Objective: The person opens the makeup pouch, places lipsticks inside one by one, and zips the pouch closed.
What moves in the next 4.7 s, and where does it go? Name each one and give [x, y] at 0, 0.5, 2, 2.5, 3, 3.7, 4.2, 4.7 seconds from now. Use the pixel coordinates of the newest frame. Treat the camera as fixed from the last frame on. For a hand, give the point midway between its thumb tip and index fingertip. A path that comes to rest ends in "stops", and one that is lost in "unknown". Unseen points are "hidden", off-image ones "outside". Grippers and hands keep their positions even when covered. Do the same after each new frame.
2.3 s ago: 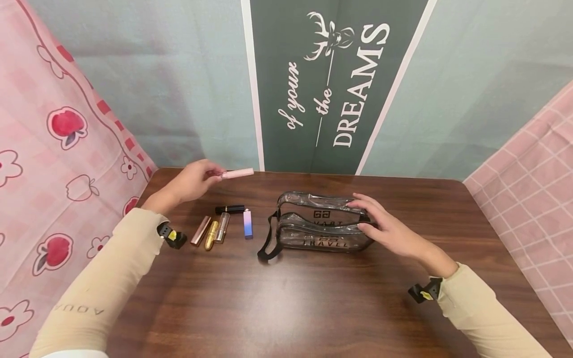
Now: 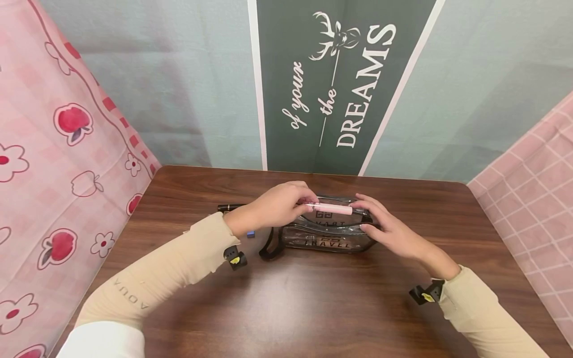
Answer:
pale pink slim lipstick: [332, 209] [332, 210] [319, 241] stops
left hand: [321, 207] [322, 209] [292, 191] [240, 186] [205, 198] [206, 222] [209, 231] [209, 231]

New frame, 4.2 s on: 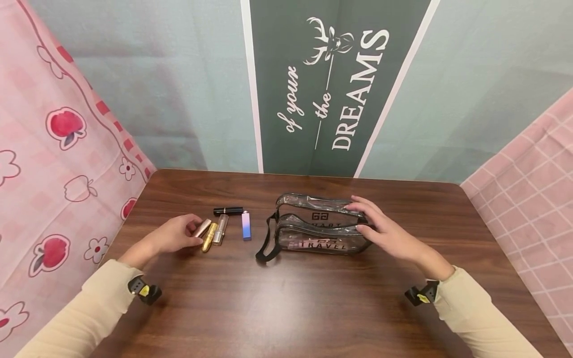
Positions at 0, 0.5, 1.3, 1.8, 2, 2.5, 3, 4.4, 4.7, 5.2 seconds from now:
rose gold lipstick: [201, 230] [201, 229] [200, 226] [200, 216] [203, 214] [217, 206] [250, 202] [332, 204] stops
left hand: [205, 235] [204, 235] [198, 231] [199, 219] [202, 217] [217, 211] [249, 206] [333, 208] stops

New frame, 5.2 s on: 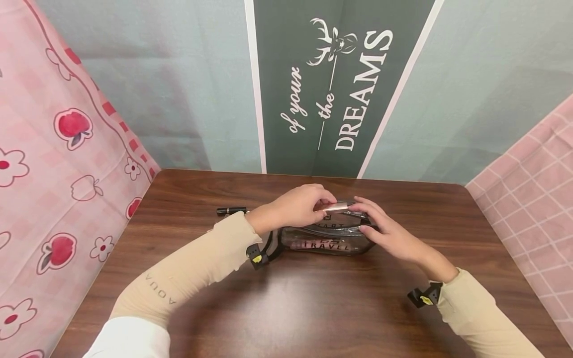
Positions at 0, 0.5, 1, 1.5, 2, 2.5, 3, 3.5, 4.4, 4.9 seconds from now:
rose gold lipstick: [334, 207] [331, 207] [330, 212] [329, 217] [318, 236] stops
left hand: [337, 210] [334, 210] [333, 215] [333, 218] [335, 215] [308, 192] [261, 187] [229, 196] [226, 207] [228, 210]

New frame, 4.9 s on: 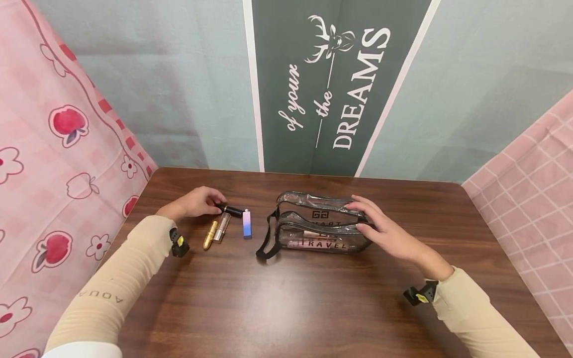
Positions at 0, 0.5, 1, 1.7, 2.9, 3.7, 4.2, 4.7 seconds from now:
black lipstick: [229, 210] [230, 210] [230, 209] [229, 206] [224, 194] [215, 182] [222, 181] [239, 181]
left hand: [226, 208] [228, 209] [227, 210] [226, 208] [219, 198] [209, 186] [216, 184] [234, 184]

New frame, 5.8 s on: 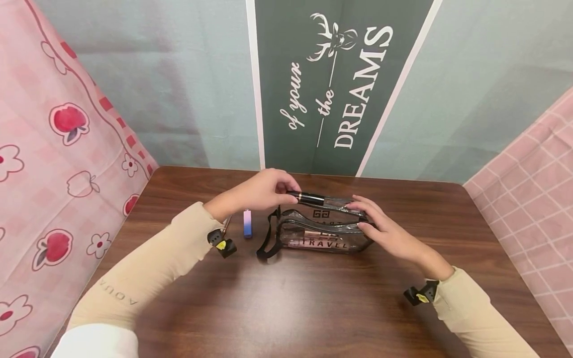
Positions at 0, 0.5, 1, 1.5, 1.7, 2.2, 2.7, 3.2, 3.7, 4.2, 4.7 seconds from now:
black lipstick: [308, 198] [323, 203] [327, 206] [328, 206] [327, 206] hidden hidden hidden hidden hidden hidden
left hand: [303, 199] [319, 205] [321, 208] [322, 208] [322, 208] [325, 203] [323, 201] [311, 197] [272, 196] [242, 203] [217, 223]

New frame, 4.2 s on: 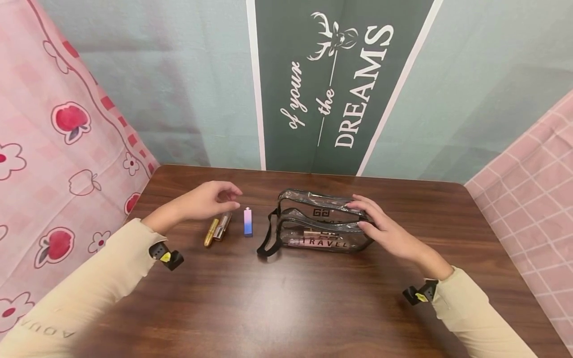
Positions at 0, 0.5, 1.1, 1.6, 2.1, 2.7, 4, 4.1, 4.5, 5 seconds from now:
yellow gold lipstick: [211, 232] [211, 232] [211, 232] [210, 230] [211, 227] [211, 215] [220, 195] [221, 194] [237, 192] [263, 190]
left hand: [243, 202] [217, 222] [213, 236] [212, 237] [209, 234] [210, 219] [220, 198] [222, 197] [238, 194] [264, 193]

